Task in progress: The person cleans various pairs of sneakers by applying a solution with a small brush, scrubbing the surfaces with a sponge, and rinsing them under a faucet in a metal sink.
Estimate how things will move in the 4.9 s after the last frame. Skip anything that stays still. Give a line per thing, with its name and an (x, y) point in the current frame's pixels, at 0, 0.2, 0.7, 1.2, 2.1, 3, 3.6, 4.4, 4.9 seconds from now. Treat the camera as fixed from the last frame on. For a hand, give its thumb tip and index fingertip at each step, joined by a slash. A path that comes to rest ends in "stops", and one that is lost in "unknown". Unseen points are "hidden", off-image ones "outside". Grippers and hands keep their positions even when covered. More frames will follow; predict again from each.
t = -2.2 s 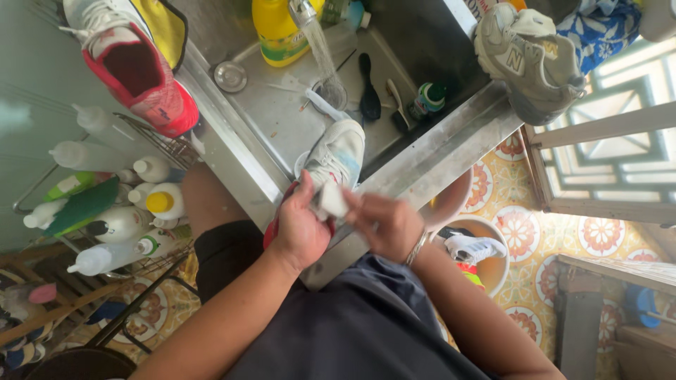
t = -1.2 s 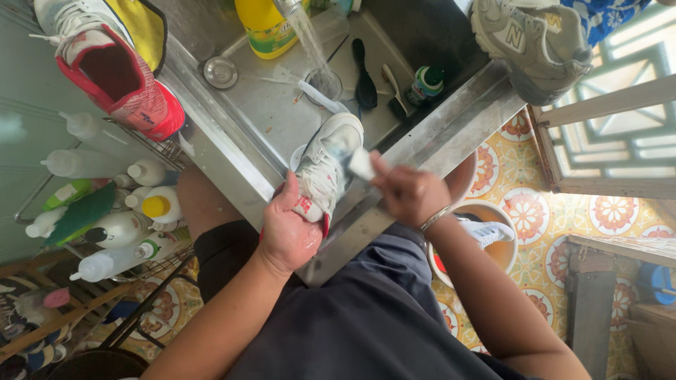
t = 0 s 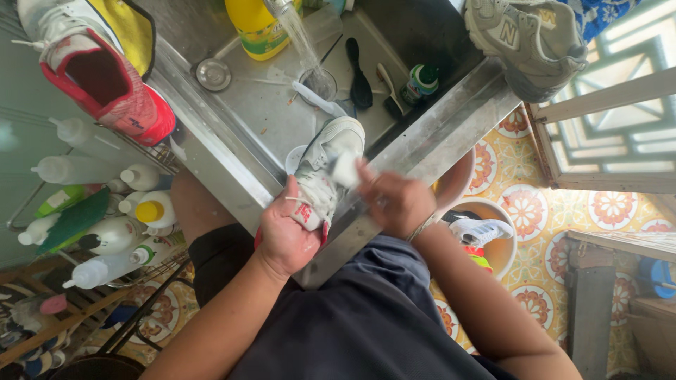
white and red sneaker: (323, 173) (325, 178) (334, 179) (335, 176) (339, 178) (344, 173) (348, 173) (341, 174) (334, 165)
small white scrubbing brush: (346, 171) (364, 149) (356, 158) (352, 159) (389, 145) (359, 185) (371, 188) (369, 192) (393, 183)
left hand: (291, 177)/(322, 169) (295, 174)/(326, 165) (306, 174)/(340, 166) (305, 172)/(344, 165) (308, 171)/(346, 165) (316, 164)/(350, 158) (322, 168)/(355, 162) (315, 170)/(346, 169) (282, 161)/(326, 150)
right hand: (363, 197)/(354, 165) (369, 180)/(362, 150) (374, 183)/(366, 157) (377, 179)/(366, 159) (388, 176)/(383, 156) (379, 199)/(380, 177) (370, 215)/(386, 184) (366, 210)/(380, 179) (399, 218)/(399, 189)

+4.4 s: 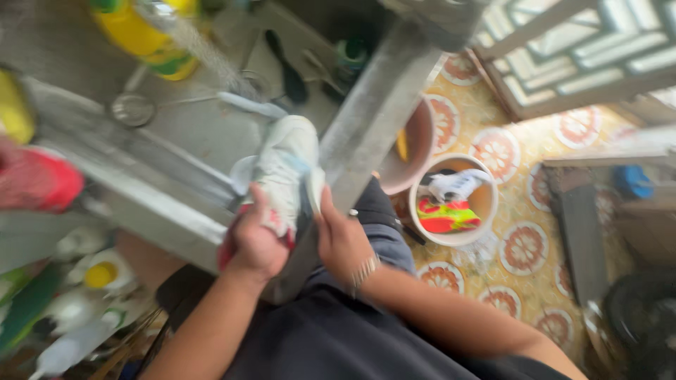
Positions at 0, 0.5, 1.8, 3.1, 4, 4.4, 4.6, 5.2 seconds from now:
white and red sneaker: (281, 179) (262, 177) (206, 205) (243, 220) (248, 216) (248, 222) (247, 221) (254, 218)
small white scrubbing brush: (315, 190) (336, 175) (267, 122) (282, 206) (299, 184) (300, 163) (294, 159) (307, 161)
left hand: (250, 185)/(287, 172) (196, 192)/(252, 163) (135, 240)/(207, 185) (319, 244)/(298, 189) (316, 252)/(293, 189) (317, 254)/(292, 189) (317, 252)/(292, 190) (322, 252)/(301, 202)
right hand: (316, 210)/(322, 175) (350, 209)/(345, 179) (293, 149)/(276, 117) (324, 203)/(296, 190) (330, 191)/(302, 175) (329, 169)/(300, 158) (323, 168)/(292, 165) (326, 181)/(302, 161)

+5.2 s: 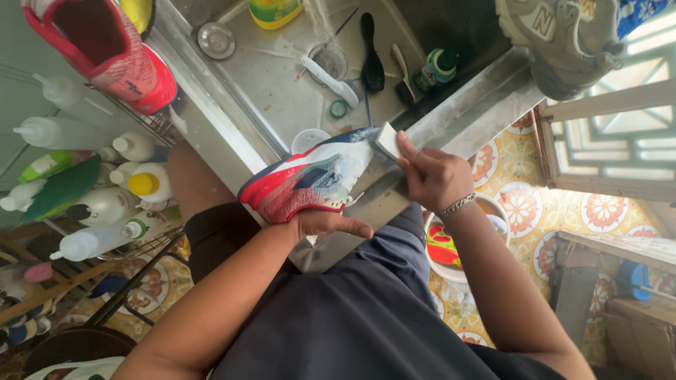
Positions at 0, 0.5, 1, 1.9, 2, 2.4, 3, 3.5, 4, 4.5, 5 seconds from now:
white and red sneaker: (308, 179) (337, 157) (332, 163) (338, 156) (335, 160) (339, 157) (343, 156) (341, 150) (340, 143) (344, 145) (346, 143)
small white scrubbing brush: (390, 141) (359, 180) (335, 180) (323, 202) (352, 173) (322, 194) (325, 201) (326, 202) (364, 172) (333, 198) (359, 177)
left hand: (366, 233)/(353, 181) (256, 158)/(340, 155) (252, 160)/(348, 152) (264, 160)/(346, 179) (262, 167)/(354, 163) (262, 158)/(347, 179) (263, 162)/(360, 159) (241, 158)/(355, 156) (323, 155)/(351, 141) (313, 136)/(358, 136) (311, 136)/(352, 132)
right hand: (398, 166)/(387, 139) (374, 200)/(365, 169) (358, 200)/(349, 170) (364, 220)/(344, 192) (372, 200)/(352, 175) (367, 209)/(346, 181) (364, 222)/(351, 202) (363, 215)/(346, 186) (378, 188)/(365, 157) (361, 200)/(350, 176) (369, 186)/(356, 165)

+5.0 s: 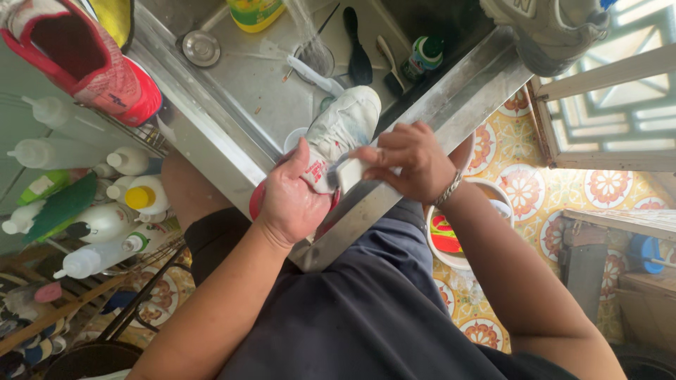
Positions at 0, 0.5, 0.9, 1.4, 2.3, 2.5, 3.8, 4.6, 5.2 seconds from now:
white and red sneaker: (333, 140) (333, 139) (294, 127) (273, 123) (304, 137) (307, 133) (310, 130) (310, 139) (318, 143)
small white scrubbing brush: (349, 173) (342, 177) (378, 100) (361, 122) (330, 163) (320, 169) (305, 158) (349, 112) (327, 128)
left hand: (297, 136)/(338, 129) (297, 139)/(339, 130) (239, 140)/(289, 123) (278, 167)/(281, 136) (269, 136)/(317, 125) (268, 134)/(319, 125) (264, 135)/(300, 142) (255, 138)/(311, 143) (278, 141)/(322, 141)
right hand: (359, 181)/(344, 161) (353, 185)/(338, 168) (392, 118)/(383, 94) (316, 149)/(317, 145) (344, 191)/(336, 166) (342, 188)/(329, 166) (350, 173)/(333, 148) (368, 138)/(369, 120) (365, 149)/(353, 123)

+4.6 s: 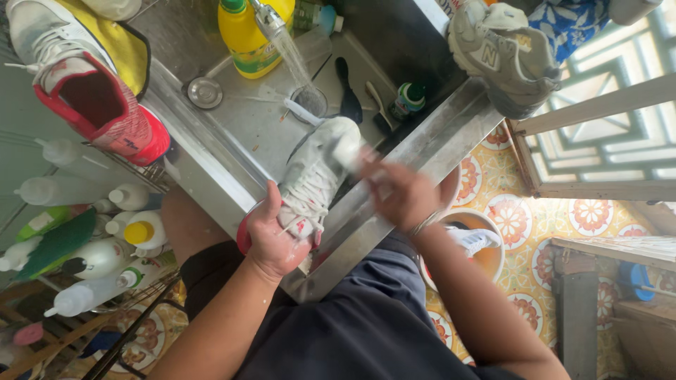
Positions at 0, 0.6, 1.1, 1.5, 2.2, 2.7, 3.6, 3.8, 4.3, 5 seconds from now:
white and red sneaker: (314, 179) (322, 183) (314, 176) (306, 157) (319, 115) (330, 131) (333, 126) (326, 118) stops
white and red sneaker: (87, 90) (87, 90) (87, 90) (87, 90) (87, 90) (87, 90) (87, 90) (87, 90) (92, 71) (258, 189)
small white scrubbing brush: (349, 154) (329, 170) (342, 163) (336, 158) (396, 129) (397, 127) (397, 127) (399, 128) (322, 156) (342, 166)
left hand: (264, 182)/(315, 183) (285, 184)/(325, 181) (272, 179)/(314, 174) (259, 160)/(304, 153) (312, 98)/(308, 108) (343, 122)/(328, 108) (324, 95)/(326, 93) (303, 94)/(313, 78) (172, 114)/(129, 95) (257, 262)/(238, 232)
right hand: (367, 177)/(367, 161) (364, 188)/(353, 165) (367, 184)/(364, 171) (361, 179)/(353, 165) (400, 153)/(408, 130) (401, 150)/(409, 128) (401, 150)/(407, 128) (403, 150)/(408, 128) (344, 174)/(338, 161) (332, 191)/(334, 187)

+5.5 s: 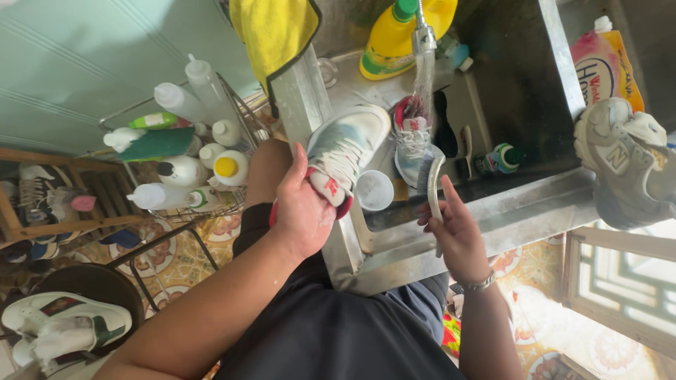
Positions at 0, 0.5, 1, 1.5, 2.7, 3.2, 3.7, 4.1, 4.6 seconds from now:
white and red sneaker: (338, 158) (385, 191) (398, 186) (403, 178) (402, 186) (383, 172) (359, 152) (362, 149) (363, 189)
small white scrubbing brush: (434, 185) (410, 191) (420, 189) (395, 197) (425, 183) (499, 162) (427, 174) (385, 181) (440, 174)
left hand: (295, 144)/(346, 145) (371, 162)/(409, 172) (363, 152)/(421, 176) (349, 142)/(422, 169) (355, 145)/(424, 170) (317, 147)/(392, 159) (302, 131)/(362, 133) (292, 127)/(364, 130) (377, 190)/(395, 205)
right hand: (431, 219)/(440, 178) (413, 218)/(417, 200) (418, 224)/(424, 200) (418, 223)/(417, 199) (428, 212)/(433, 188) (483, 190)/(494, 176) (369, 189)/(371, 186) (394, 190)/(395, 183) (436, 208)/(449, 187)

